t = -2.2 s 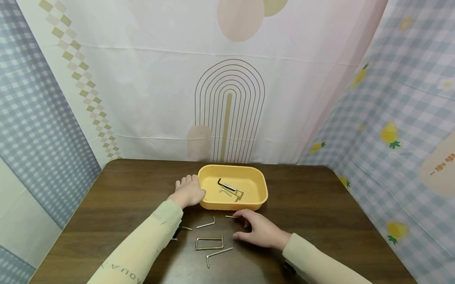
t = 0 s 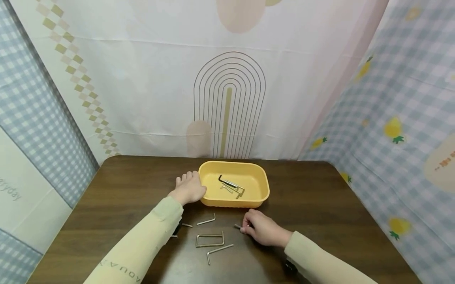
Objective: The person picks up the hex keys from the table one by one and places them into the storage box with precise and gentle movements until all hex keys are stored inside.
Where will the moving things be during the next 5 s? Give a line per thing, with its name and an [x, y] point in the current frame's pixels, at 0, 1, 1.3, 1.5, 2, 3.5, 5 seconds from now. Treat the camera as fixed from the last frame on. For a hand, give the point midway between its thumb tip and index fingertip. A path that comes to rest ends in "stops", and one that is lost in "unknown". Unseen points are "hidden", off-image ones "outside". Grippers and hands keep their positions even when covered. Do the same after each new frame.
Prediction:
small silver hex key: [238, 227] [233, 185] [231, 185] [231, 188] [232, 188] hidden hidden
right hand: [245, 229] [241, 188] [239, 190] [237, 192] [238, 185] [232, 246] [233, 246]

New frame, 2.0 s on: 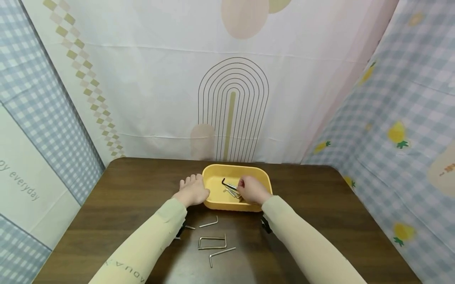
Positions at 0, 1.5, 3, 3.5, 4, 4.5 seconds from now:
long silver hex key: [220, 252] [220, 253] [222, 254] [225, 253] [233, 242] [236, 215]
right hand: [241, 188] [234, 248] [235, 248] [238, 248] [245, 237] [249, 210]

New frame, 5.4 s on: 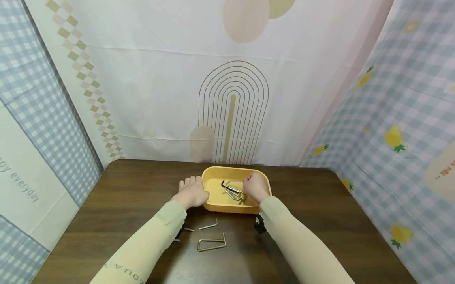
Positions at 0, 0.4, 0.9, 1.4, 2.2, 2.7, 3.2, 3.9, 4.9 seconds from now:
long brass hex key: [214, 248] [214, 248] [214, 248] [214, 248] [214, 248] [214, 248] [214, 248] [224, 253] [229, 229]
right hand: [248, 182] [246, 183] [247, 186] [250, 188] [242, 197] [233, 231] [223, 247] [233, 250] [238, 231]

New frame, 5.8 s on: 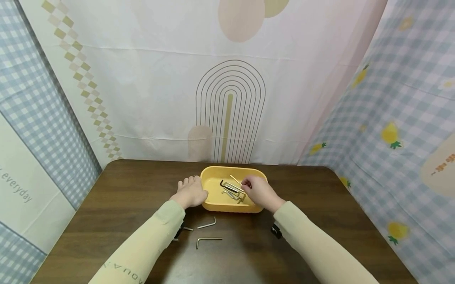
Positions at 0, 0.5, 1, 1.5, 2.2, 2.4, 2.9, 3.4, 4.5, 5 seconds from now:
right hand: [243, 187] [244, 187] [245, 188] [242, 182] [238, 199] [234, 206] [221, 229] [216, 238] [224, 238] [226, 236]

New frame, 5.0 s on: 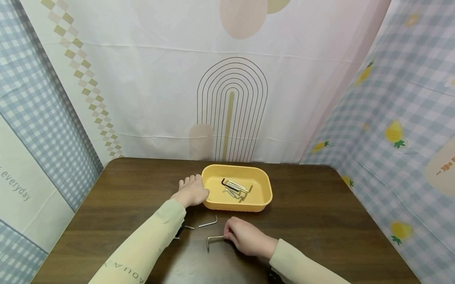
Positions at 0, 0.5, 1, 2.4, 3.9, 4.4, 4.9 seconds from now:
brass hex key: [217, 237] [235, 193] [237, 180] [235, 182] [235, 187] stops
left hand: [205, 185] [206, 185] [206, 185] [206, 183] [204, 185] [202, 210] [201, 228]
right hand: [227, 235] [246, 197] [247, 184] [242, 183] [272, 187] [270, 191] [270, 191]

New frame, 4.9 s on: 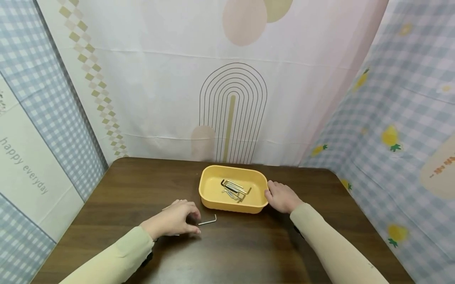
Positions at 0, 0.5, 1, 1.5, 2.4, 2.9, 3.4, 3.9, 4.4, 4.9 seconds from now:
medium silver hex key: [208, 222] [208, 223] [209, 223] [211, 225] [211, 231] [214, 223] [216, 197] [227, 192] [229, 194] [228, 196]
left hand: [201, 225] [205, 227] [205, 226] [205, 226] [203, 229] [207, 220] [212, 199] [224, 192] [225, 197] [224, 198]

